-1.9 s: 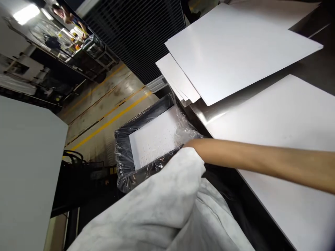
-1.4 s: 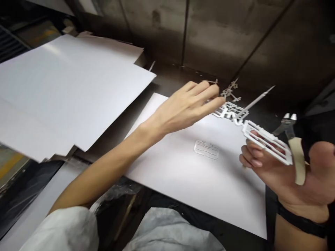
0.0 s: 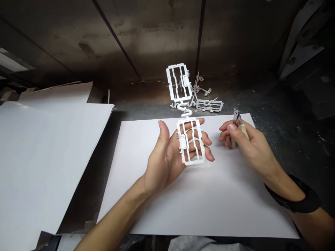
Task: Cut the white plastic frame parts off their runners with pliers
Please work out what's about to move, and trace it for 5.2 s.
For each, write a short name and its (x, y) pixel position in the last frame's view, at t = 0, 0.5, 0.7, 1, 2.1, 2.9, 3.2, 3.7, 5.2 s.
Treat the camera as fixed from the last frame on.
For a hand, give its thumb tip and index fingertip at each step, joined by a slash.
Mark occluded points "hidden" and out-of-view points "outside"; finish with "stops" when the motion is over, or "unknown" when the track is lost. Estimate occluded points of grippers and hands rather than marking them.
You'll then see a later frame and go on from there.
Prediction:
cutting pliers with cream handles: (239, 127) (244, 126) (248, 129) (244, 130) (268, 128) (310, 127) (309, 128) (273, 121) (254, 135)
white plastic frame part: (191, 142) (193, 143) (194, 145) (194, 145) (201, 157) (205, 166) (202, 165) (205, 168) (200, 144)
white plastic frame part with curved runner: (179, 82) (186, 83) (188, 83) (187, 87) (224, 89) (256, 121) (254, 122) (240, 117) (194, 82)
left hand: (161, 119)/(207, 124) (164, 120)/(210, 126) (163, 120)/(212, 127) (165, 119)/(211, 127) (180, 132)/(220, 150) (210, 148)/(216, 176) (204, 144)/(216, 175) (207, 152)/(220, 172) (180, 119)/(217, 121)
right hand: (226, 125)/(221, 130) (228, 131)/(223, 131) (229, 133)/(223, 132) (225, 137)/(220, 135) (243, 133)/(233, 129) (269, 125)/(259, 126) (266, 126)/(256, 126) (252, 123)/(241, 123) (225, 143)/(225, 138)

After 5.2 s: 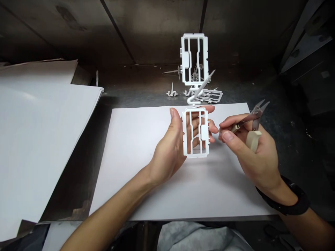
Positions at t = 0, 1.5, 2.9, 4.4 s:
cutting pliers with cream handles: (253, 124) (263, 120) (221, 138) (224, 138)
white plastic frame part: (196, 132) (200, 149) (190, 125) (189, 126)
white plastic frame part with curved runner: (194, 59) (244, 75) (245, 73) (264, 94)
left hand: (176, 103)/(215, 109) (192, 118)/(223, 143) (204, 124)/(201, 125) (201, 128)/(206, 102)
right hand: (222, 132)/(222, 128) (237, 126)/(230, 120) (210, 141)/(209, 143) (211, 141)/(214, 146)

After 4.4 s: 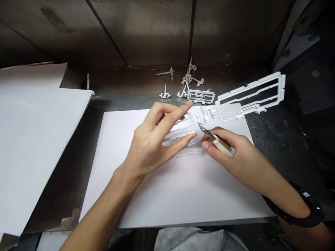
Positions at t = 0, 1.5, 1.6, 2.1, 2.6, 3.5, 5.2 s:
cutting pliers with cream handles: (216, 141) (216, 151) (215, 150) (216, 151) (215, 152) (213, 149) hidden
white plastic frame part: (178, 130) (181, 144) (180, 144) (179, 144) (179, 144) (178, 142) (135, 142)
white plastic frame part with curved runner: (251, 96) (234, 112) (232, 112) (233, 112) (235, 115) (232, 112) hidden
left hand: (191, 132)/(195, 105) (196, 146)/(191, 153) (194, 146)/(191, 153) (194, 146)/(192, 153) (193, 147)/(192, 153) (194, 145)/(191, 151) (196, 140)/(193, 134)
right hand: (203, 144)/(206, 148) (202, 155)/(212, 166) (201, 156)/(215, 167) (200, 155)/(210, 168) (201, 156)/(214, 168) (200, 152)/(209, 162) unknown

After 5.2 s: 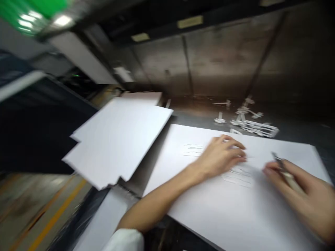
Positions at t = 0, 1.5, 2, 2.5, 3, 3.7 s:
cutting pliers with cream handles: hidden (302, 177) (311, 170) (280, 177) (273, 180) (270, 185)
white plastic frame part with curved runner: hidden (232, 152) (239, 151) (239, 156) (236, 158) (237, 164)
left hand: (249, 164)/(245, 158) (218, 126)/(258, 136) (223, 125)/(262, 138) (258, 161)/(255, 167) (254, 165)/(247, 171) (251, 168)/(245, 177)

